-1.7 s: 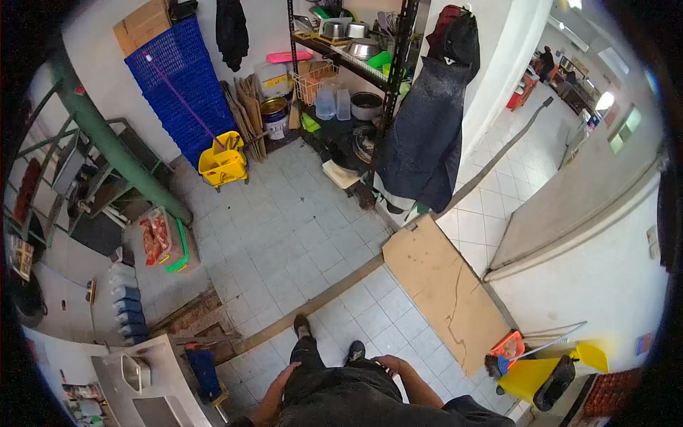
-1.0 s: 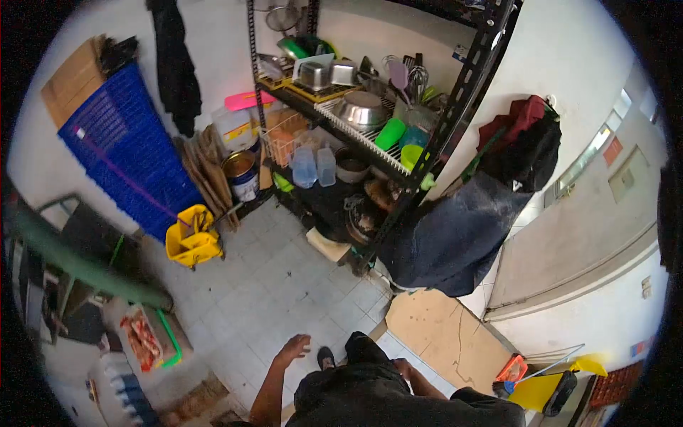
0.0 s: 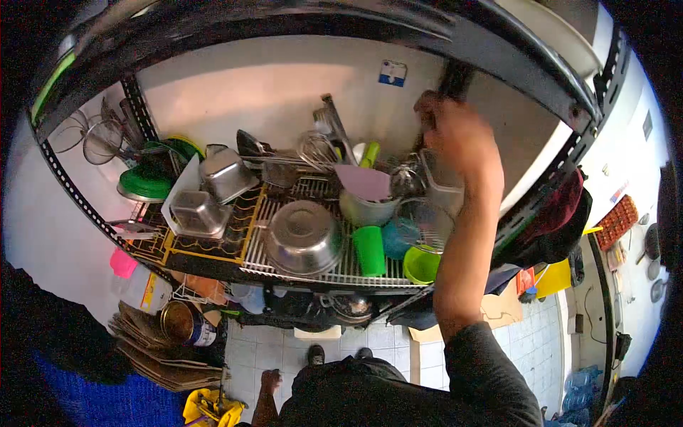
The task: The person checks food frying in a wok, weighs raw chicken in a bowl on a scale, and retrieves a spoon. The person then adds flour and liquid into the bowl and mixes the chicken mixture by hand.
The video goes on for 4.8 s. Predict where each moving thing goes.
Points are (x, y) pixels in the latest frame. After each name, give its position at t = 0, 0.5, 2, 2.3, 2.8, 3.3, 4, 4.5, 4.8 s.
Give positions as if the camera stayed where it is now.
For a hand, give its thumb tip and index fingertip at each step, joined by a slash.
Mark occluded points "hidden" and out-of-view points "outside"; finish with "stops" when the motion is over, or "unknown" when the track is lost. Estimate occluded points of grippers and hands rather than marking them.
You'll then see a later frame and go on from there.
white plastic rice spoon: (360, 153) (366, 159) (512, 360) (512, 335) (538, 280) (510, 213) (456, 134) (420, 99) (387, 82)
left hand: (284, 373)/(284, 374) (253, 381)/(262, 380) (517, 364)/(520, 350) (527, 332)/(525, 336) (540, 264)/(534, 260) (512, 201)/(508, 209) (462, 125)/(456, 128) (416, 89)/(415, 92) (384, 72)/(385, 74)
right hand: (426, 120)/(430, 115) (366, 147)/(362, 141) (537, 348)/(536, 341) (533, 318)/(532, 311) (541, 275)/(538, 285) (519, 203)/(520, 208) (462, 129)/(461, 131) (420, 93)/(418, 95) (387, 77)/(389, 78)

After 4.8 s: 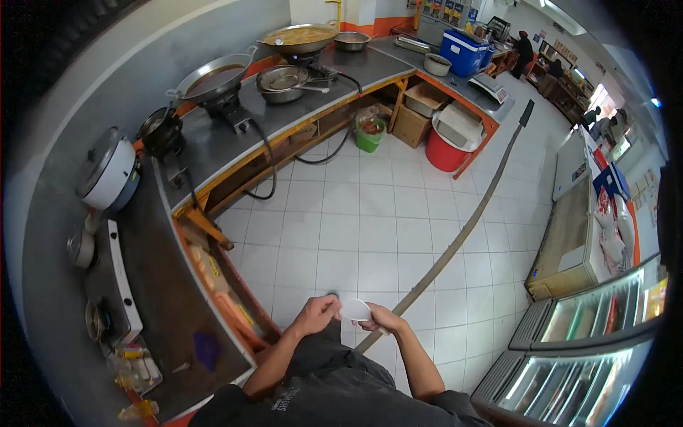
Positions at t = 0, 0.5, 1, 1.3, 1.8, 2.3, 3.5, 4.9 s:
white plastic rice spoon: (357, 312) (411, 201) (450, 171) (460, 138) (456, 138) (448, 76) (441, 87) (452, 68)
left hand: (341, 306)/(340, 311) (404, 176)/(405, 180) (388, 141)/(382, 143) (381, 135)/(379, 141) (437, 60)/(432, 67) (434, 69)/(432, 71) (436, 67)/(428, 67) (433, 60)/(434, 64)
right hand: (360, 309)/(355, 318) (418, 182)/(412, 201) (448, 159)/(451, 170) (458, 125)/(458, 133) (453, 127)/(457, 134) (452, 66)/(453, 72) (442, 77)/(443, 77) (450, 59)/(454, 61)

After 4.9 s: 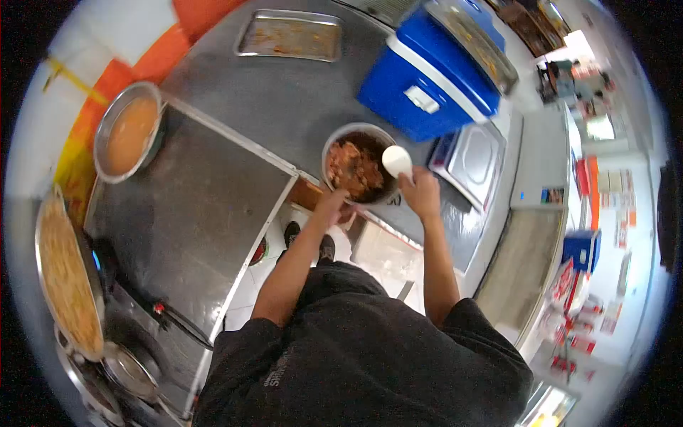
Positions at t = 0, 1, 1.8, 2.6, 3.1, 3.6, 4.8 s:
white plastic rice spoon: (399, 164) (415, 274) (405, 289) (361, 232) (370, 236) (379, 239) (377, 237)
round grey bowl of chicken: (360, 163) (349, 149) (349, 149) (349, 149) (349, 149) (353, 179) (352, 288)
translucent plastic lid: (384, 256) (388, 257) (385, 258) (335, 218) stops
left hand: (345, 185)/(347, 181) (327, 303)/(321, 305) (294, 338)/(292, 338) (287, 344)/(284, 343) (345, 216)/(330, 211) (346, 207)/(343, 199) (350, 308)/(339, 302)
right hand: (401, 176)/(409, 173) (411, 269)/(409, 274) (392, 284)/(397, 293) (356, 245)/(366, 244) (406, 263)/(407, 261) (410, 260)/(410, 256) (380, 239)/(379, 234)

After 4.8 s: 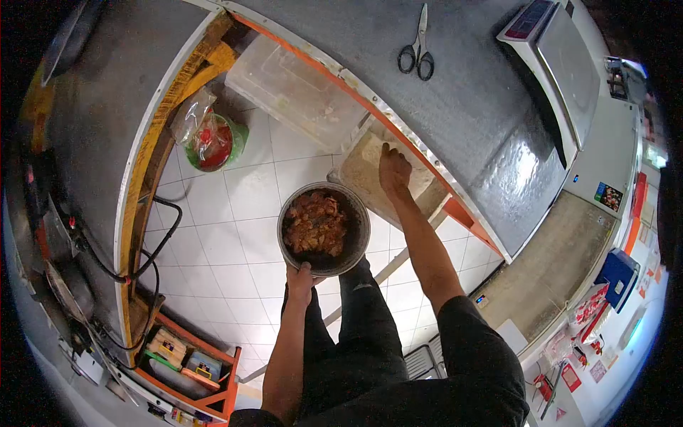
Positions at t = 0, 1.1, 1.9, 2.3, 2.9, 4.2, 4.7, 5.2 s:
white plastic rice spoon: (384, 153) (382, 168) (380, 171) (400, 174) (363, 229) (379, 185) (381, 163) hidden
round grey bowl of chicken: (323, 228) (322, 222) (316, 233) (318, 230) (346, 226) (312, 243) (321, 237) (325, 232)
left hand: (310, 261)/(299, 246) (306, 257)/(284, 233) (302, 261)/(290, 252) (291, 270)/(267, 244) (317, 262)/(303, 243) (305, 247)/(294, 227) (317, 245)/(306, 230) (311, 259)/(301, 248)
right hand: (389, 159)/(390, 150) (390, 182)/(394, 178) (389, 174)/(393, 182) (418, 184)/(419, 192) (384, 256)/(377, 235) (383, 200)/(385, 188) (387, 180)/(387, 171) (379, 175)/(382, 171)

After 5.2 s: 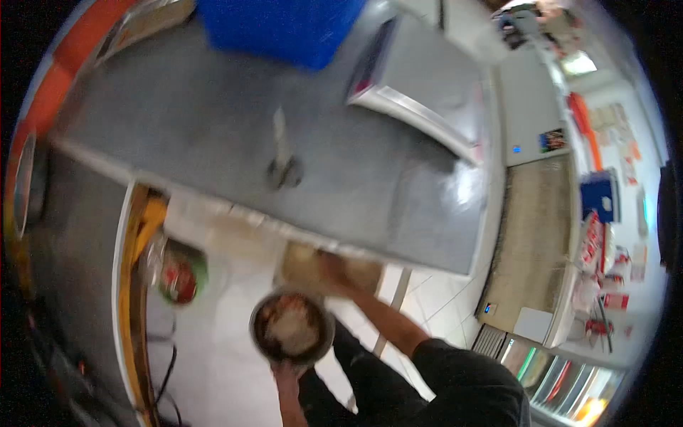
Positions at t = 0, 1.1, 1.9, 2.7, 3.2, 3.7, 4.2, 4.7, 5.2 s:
white plastic rice spoon: hidden (308, 254) (308, 265) (313, 301) (309, 319) (315, 369) (229, 401) (55, 339) (38, 283)
round grey bowl of chicken: (291, 329) (284, 329) (286, 321) (287, 332) (305, 330) (299, 357) (227, 398) (64, 322) (40, 289)
left hand: (287, 355)/(279, 348) (280, 361)/(268, 352) (281, 351)/(271, 340) (278, 367)/(259, 354) (291, 375)/(259, 352) (288, 400)/(265, 378) outside/(216, 410) (83, 368)/(78, 348) (50, 322)/(49, 313)
right hand: (319, 263)/(320, 258) (317, 265)/(318, 258) (316, 265)/(321, 265) (338, 308)/(338, 308) (341, 338)/(336, 330) (350, 378)/(349, 370) (264, 409)/(273, 394) (68, 354)/(64, 337) (38, 276)/(39, 268)

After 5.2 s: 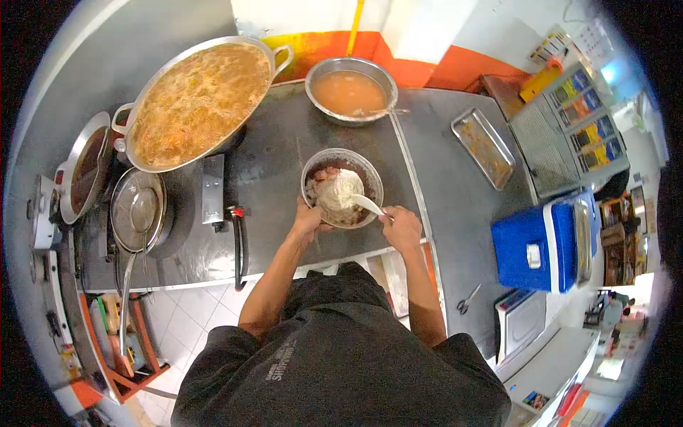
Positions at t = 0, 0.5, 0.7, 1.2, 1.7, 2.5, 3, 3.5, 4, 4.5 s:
white plastic rice spoon: (367, 204) (367, 91) (354, 90) (345, 94) (348, 99) (341, 100) (343, 101) (346, 103) (347, 92) (343, 120)
round grey bowl of chicken: (341, 189) (331, 151) (329, 144) (331, 133) stops
left hand: (324, 209)/(314, 193) (320, 167)/(307, 168) (318, 161)/(303, 166) (322, 150)/(297, 151) (324, 148)/(299, 146) stops
right hand: (386, 216)/(387, 211) (382, 92)/(383, 93) (363, 85)/(364, 85) (358, 85)/(355, 87) (356, 90)/(355, 92) (355, 92)/(355, 92) (355, 92)/(354, 93) (357, 95)/(357, 95) (356, 87)/(357, 87) (360, 116)/(359, 112)

